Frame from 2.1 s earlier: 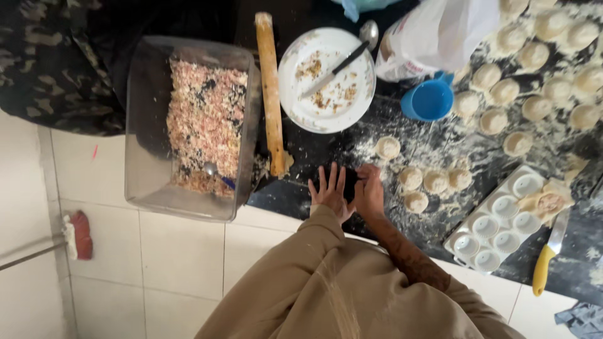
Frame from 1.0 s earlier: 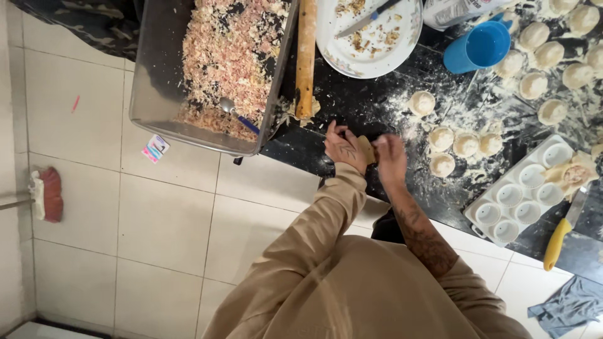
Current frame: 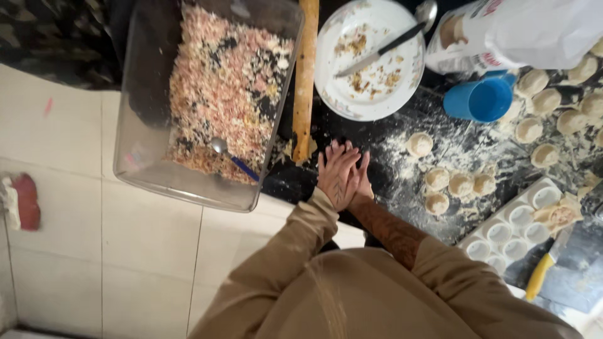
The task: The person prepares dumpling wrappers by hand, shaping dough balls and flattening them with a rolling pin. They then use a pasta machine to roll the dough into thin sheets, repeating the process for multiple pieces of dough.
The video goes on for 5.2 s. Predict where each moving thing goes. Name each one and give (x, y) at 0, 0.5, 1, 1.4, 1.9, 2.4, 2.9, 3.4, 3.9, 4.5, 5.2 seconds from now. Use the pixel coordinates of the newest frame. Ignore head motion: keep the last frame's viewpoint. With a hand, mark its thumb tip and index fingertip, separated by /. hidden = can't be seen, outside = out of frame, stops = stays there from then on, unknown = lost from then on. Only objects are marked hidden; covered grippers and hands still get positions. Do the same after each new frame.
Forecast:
wooden rolling pin: (305, 75) (305, 75) (289, 61) (374, 167) (351, 214) (349, 221) (346, 212) (335, 214) (340, 209) (315, 214) (319, 218)
left hand: (356, 177)/(356, 156) (331, 184)/(323, 163) (347, 198)/(343, 190) (303, 213)/(292, 198) (341, 187)/(355, 159) (338, 190)/(349, 164) (350, 180)/(369, 155) (341, 185)/(371, 166) (356, 171)/(383, 148) (330, 185)/(358, 166) (319, 184)/(337, 161)
right hand: (327, 177)/(327, 150) (356, 159)/(364, 140) (272, 122)/(298, 107) (385, 223)/(405, 203) (366, 248)/(386, 242) (360, 251)/(378, 256) (370, 237)/(393, 235) (353, 255)/(371, 254) (374, 233)/(404, 241) (330, 244)/(357, 243) (330, 249)/(360, 248)

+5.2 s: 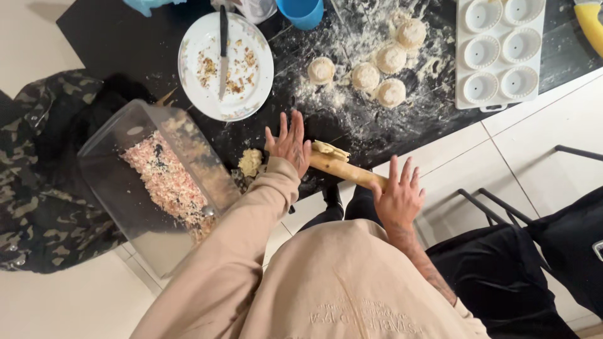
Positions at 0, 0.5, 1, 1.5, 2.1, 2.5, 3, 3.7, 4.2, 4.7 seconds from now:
wooden rolling pin: (334, 167) (330, 163) (349, 146) (349, 180) (345, 149) (344, 147) (346, 160) (395, 136) (353, 162) (356, 146)
flat piece of dough: (330, 151) (330, 151) (330, 151) (330, 151) (330, 151) (330, 151) (330, 151) (352, 136) (343, 151) (343, 151)
left hand: (307, 143)/(298, 113) (308, 142)/(311, 109) (331, 105)/(330, 65) (313, 152)/(307, 125) (323, 99)/(317, 65) (320, 99)/(305, 69) (298, 135)/(278, 116) (345, 136)/(337, 137) (328, 124)/(318, 97) (342, 93)/(330, 57)
right hand: (371, 183)/(395, 158) (381, 187)/(394, 164) (412, 147)/(435, 121) (392, 192)/(407, 171) (424, 141)/(433, 137) (404, 140)/(434, 120) (387, 193)/(400, 181) (408, 195)/(421, 188) (387, 189)/(402, 177) (430, 151)/(432, 151)

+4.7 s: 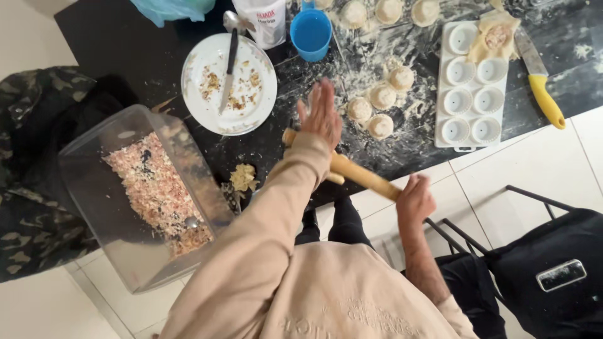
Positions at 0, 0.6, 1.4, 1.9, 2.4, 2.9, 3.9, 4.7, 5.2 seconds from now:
wooden rolling pin: (347, 168) (328, 192) (342, 166) (314, 148) stops
flat piece of dough: (335, 174) (335, 174) (272, 150) (404, 143) outside outside outside outside outside
left hand: (336, 117)/(328, 84) (300, 177)/(275, 158) (267, 146)/(264, 149) (371, 130)/(362, 131) outside outside outside outside outside
right hand: (412, 176)/(414, 177) (361, 225)/(376, 216) (380, 205)/(389, 196) (430, 135)/(421, 127) outside outside outside outside outside

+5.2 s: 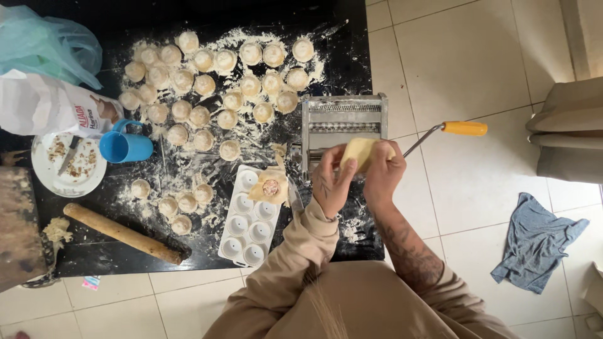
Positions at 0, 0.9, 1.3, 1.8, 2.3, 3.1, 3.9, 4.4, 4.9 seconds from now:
flat piece of dough: (363, 153) (361, 151) (340, 166) (350, 155) (352, 155) (349, 159) (352, 162) (346, 167) (346, 167)
pasta machine crank with yellow handle: (464, 128) (464, 128) (464, 128) (464, 128) (446, 97) (461, 188) (443, 217) (436, 109) (424, 210)
left hand: (351, 156)/(348, 149) (367, 156)/(352, 141) (341, 177)/(350, 168) (360, 159)/(352, 149) (358, 151)/(354, 144) (363, 162)/(354, 131) (361, 174)/(354, 131) (352, 180)/(343, 123) (350, 181)/(333, 122)
right hand: (380, 143)/(371, 144) (447, 153)/(454, 151) (370, 180)/(369, 165) (360, 160)/(360, 149) (421, 103)/(427, 94) (447, 179)/(449, 187) (428, 217)/(433, 219) (429, 107)/(430, 110) (412, 211)/(416, 213)

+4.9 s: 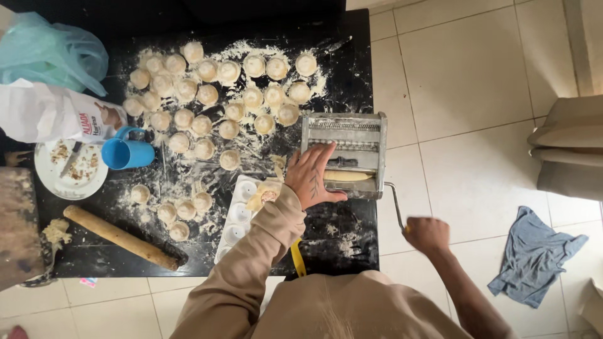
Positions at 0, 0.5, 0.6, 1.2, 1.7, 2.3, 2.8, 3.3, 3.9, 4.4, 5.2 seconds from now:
flat piece of dough: (347, 176) (347, 176) (347, 176) (347, 176) (347, 176) (347, 176) (332, 197) (342, 200) (334, 206) (343, 163) (347, 151)
pasta machine crank with yellow handle: (418, 230) (453, 195) (455, 173) (414, 221) (447, 142) (448, 152) (448, 152) (448, 152) (448, 152) (448, 152) (443, 141)
left hand: (346, 200)/(331, 143) (347, 197)/(334, 140) (347, 197)/(334, 140) (347, 199)/(327, 141) (301, 162)/(297, 151) (302, 152)/(309, 171) (310, 208)/(310, 205) (329, 200)/(333, 192) (319, 195)/(325, 193) (335, 187)/(336, 163) (346, 168)/(346, 146)
right hand: (407, 229)/(411, 231) (449, 190)/(452, 199) (455, 171)/(458, 181) (411, 218)/(412, 221) (440, 133)/(465, 112) (359, 211)/(373, 200) (343, 205)/(341, 198) (344, 207)/(349, 199) (339, 232)/(333, 213) (347, 189)/(347, 183) (435, 159)/(443, 138)

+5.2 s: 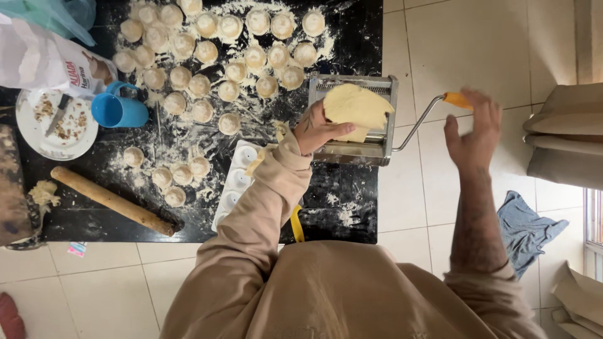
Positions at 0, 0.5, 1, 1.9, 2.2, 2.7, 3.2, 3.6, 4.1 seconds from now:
flat piece of dough: (356, 111) (365, 111) (359, 108) (356, 123) (356, 128) (359, 128) (359, 139) (348, 136) (348, 136)
pasta machine crank with yellow handle: (460, 99) (416, 160) (475, 120) (463, 108) (416, 161) (475, 148) (419, 186) (474, 153) (423, 197)
left hand: (354, 129)/(354, 106) (352, 125)/(356, 108) (352, 118)/(357, 106) (350, 108)/(353, 111) (347, 113)/(353, 110) (347, 121)/(352, 117) (342, 136)/(343, 131) (324, 117)/(328, 107) (305, 121)/(306, 122)
right hand: (446, 122)/(457, 98) (404, 155)/(410, 158) (461, 122)/(468, 120) (452, 115)/(459, 113) (412, 159)/(414, 170) (462, 147)/(468, 148) (410, 184)/(412, 192) (459, 152)/(465, 153) (415, 196)/(416, 198)

